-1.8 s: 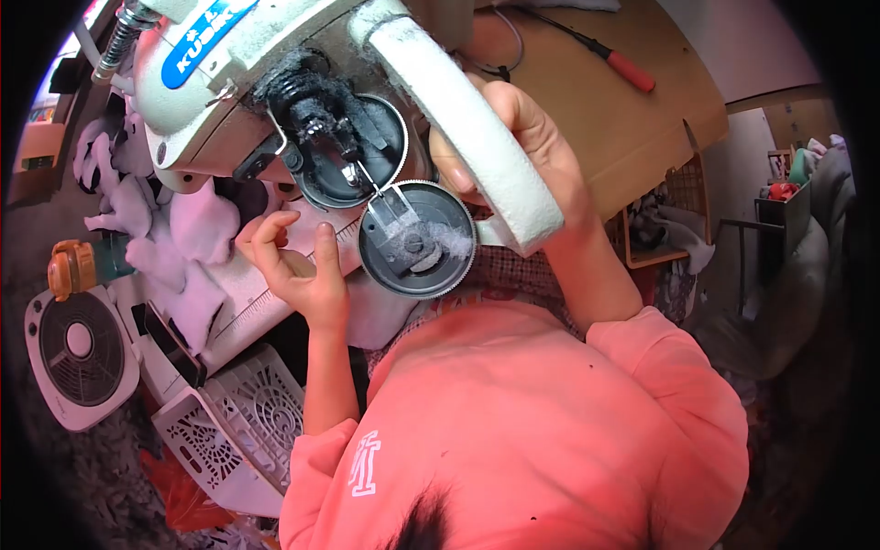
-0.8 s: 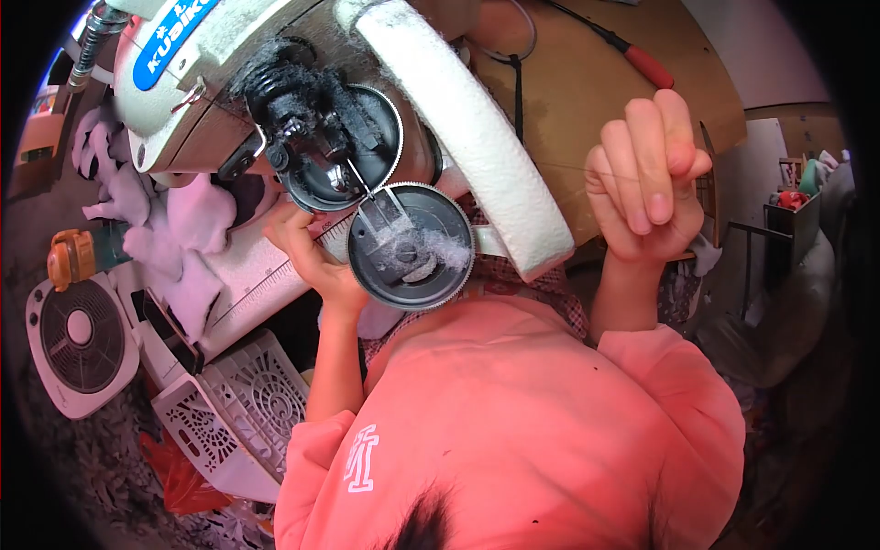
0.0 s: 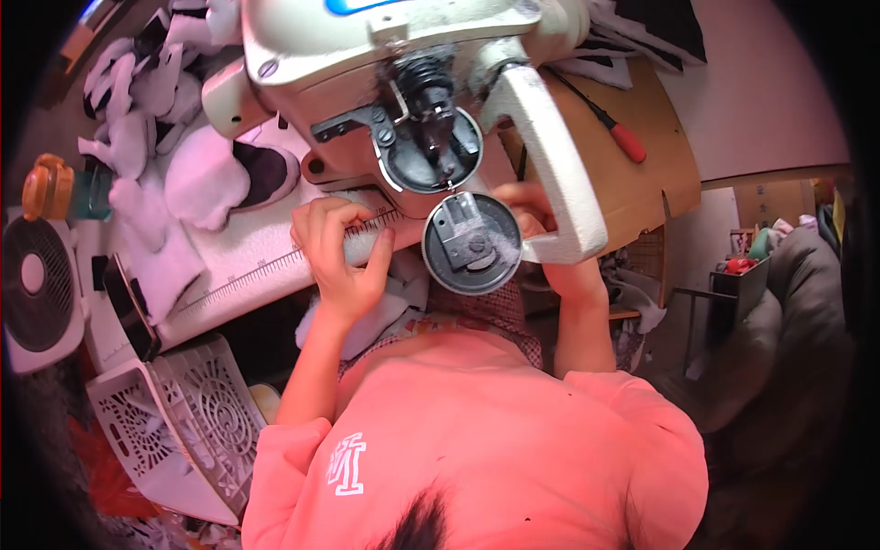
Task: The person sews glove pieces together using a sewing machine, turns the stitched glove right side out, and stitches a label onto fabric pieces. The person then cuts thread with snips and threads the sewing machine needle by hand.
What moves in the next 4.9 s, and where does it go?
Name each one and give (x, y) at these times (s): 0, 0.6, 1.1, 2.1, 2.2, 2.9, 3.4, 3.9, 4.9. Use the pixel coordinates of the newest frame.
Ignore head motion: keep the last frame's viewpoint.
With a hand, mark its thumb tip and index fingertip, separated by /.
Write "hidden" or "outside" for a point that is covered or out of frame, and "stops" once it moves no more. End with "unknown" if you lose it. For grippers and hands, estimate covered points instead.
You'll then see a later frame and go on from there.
thin sewing thread: hidden hidden hidden (431, 203) (464, 193) (459, 190) (468, 192) (472, 193) hidden
left hand: (386, 232)/(363, 218) (438, 256)/(442, 222) (430, 227)/(422, 209) (386, 237)/(390, 215) (410, 236)/(417, 199) (442, 241)/(420, 198) (441, 244)/(424, 202) (439, 256)/(427, 205) (476, 245)/(459, 180)
right hand: (512, 220)/(496, 194) (616, 198)/(551, 184) (559, 165)/(524, 186) (564, 191)/(537, 173) (584, 189)/(557, 190) (560, 173)/(539, 177) (467, 174)/(464, 170) (513, 189)/(511, 190) (612, 196)/(587, 216)

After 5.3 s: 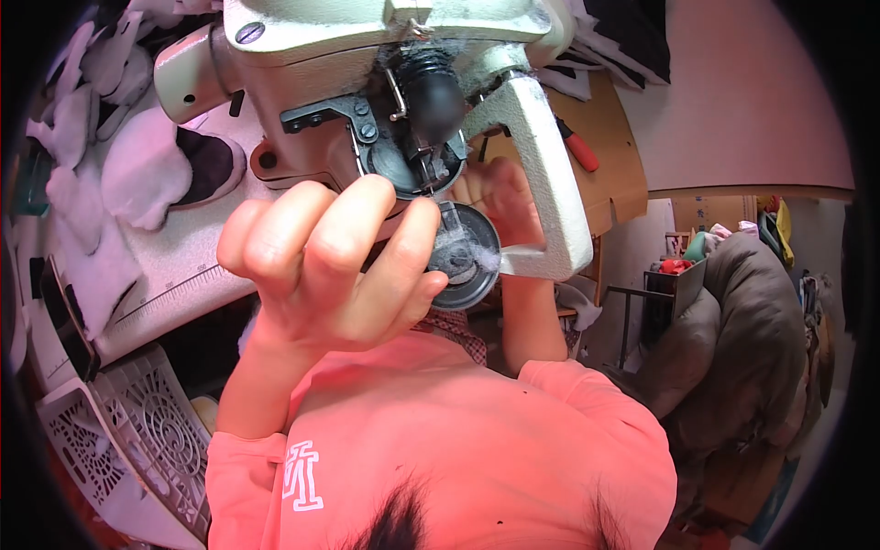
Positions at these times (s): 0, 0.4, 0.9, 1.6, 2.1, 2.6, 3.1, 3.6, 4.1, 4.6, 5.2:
left hand: (437, 261)/(414, 213) (434, 261)/(404, 209) (423, 273)/(403, 210) (503, 346)/(530, 329) (471, 332)/(492, 316) (433, 331)/(444, 315) (446, 337)/(468, 318) (451, 336)/(473, 324) (488, 339)/(511, 329) (490, 334)/(512, 326) (497, 263)/(523, 238)
right hand: (507, 191)/(485, 190) (424, 199)/(424, 199) (504, 185)/(486, 180) (572, 267)/(574, 283) (470, 317)/(467, 323) (378, 286)/(368, 275) (373, 278)/(367, 268) (406, 288)/(408, 279) (494, 286)/(482, 297) (497, 309)/(491, 308) (543, 266)/(547, 272)

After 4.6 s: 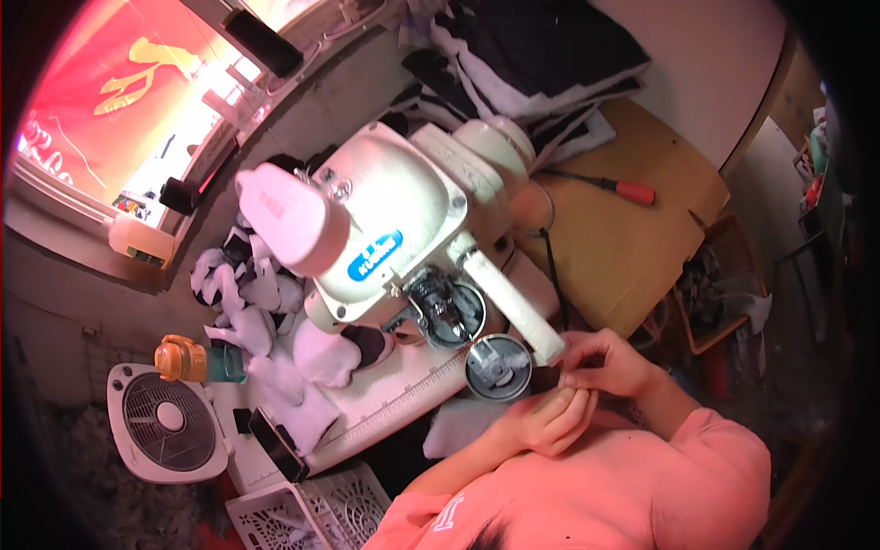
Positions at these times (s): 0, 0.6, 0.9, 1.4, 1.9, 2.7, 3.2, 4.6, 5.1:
red-handled thread snips: hidden (590, 295) (613, 267) (622, 317) (577, 310) (604, 245) stops
cream sewing machine handwheel: (503, 143) (503, 143) (503, 143) (503, 143) (503, 143) (503, 143) (501, 150) (489, 154) (489, 154)
left hand: (575, 400)/(588, 390) (570, 345)/(577, 320) (562, 333)/(576, 316) (560, 296)/(564, 284) (565, 297)/(572, 287) (550, 319)/(559, 306) (559, 352)/(564, 326) (569, 405)/(577, 402) (517, 409)/(522, 406)
right hand: (563, 383)/(561, 384) (589, 338)/(599, 339) (603, 308)/(605, 300) (609, 314)/(608, 322) (600, 296)/(595, 333) (563, 218)/(567, 176) (496, 118)/(472, 121) (585, 421)/(559, 414) (551, 353)/(550, 340)

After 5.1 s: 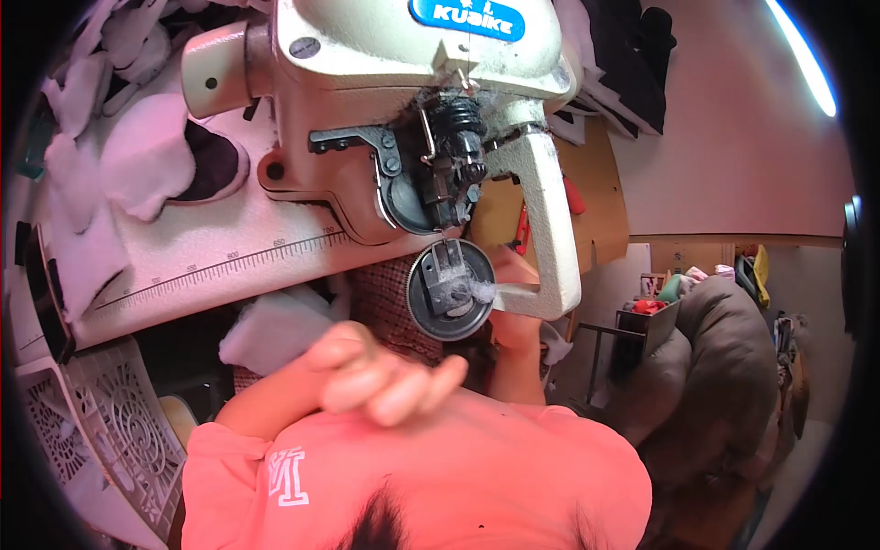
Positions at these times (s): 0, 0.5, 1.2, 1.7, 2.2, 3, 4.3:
left hand: (445, 359)/(449, 358) (234, 163)/(220, 163) (237, 161)/(227, 165) (240, 160)/(228, 166) (241, 158)/(230, 165) (240, 160)/(231, 164) (436, 242)/(484, 245)
right hand: (466, 297)/(473, 281) (416, 252)/(416, 249) unknown

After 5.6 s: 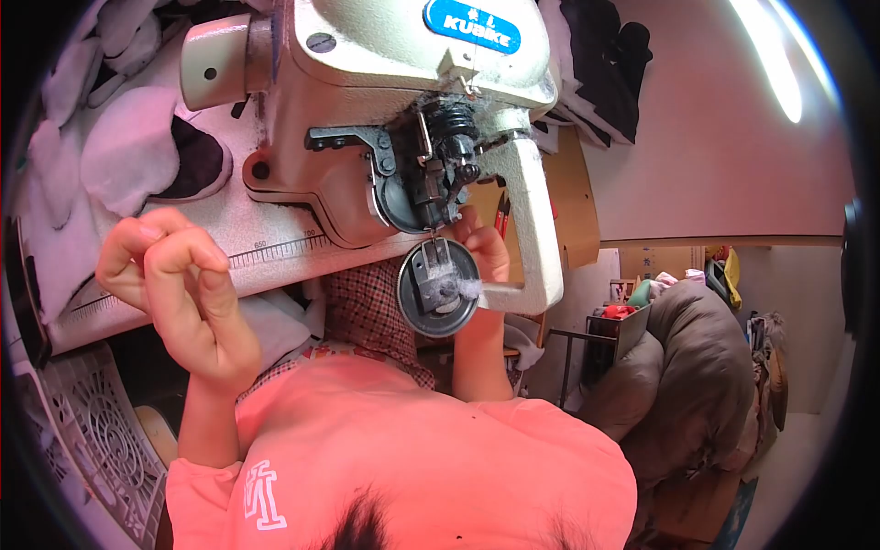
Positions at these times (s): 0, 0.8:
left hand: (209, 256)/(217, 251) (154, 208)/(123, 183)
right hand: (471, 260)/(464, 248) (329, 342)/(319, 335)

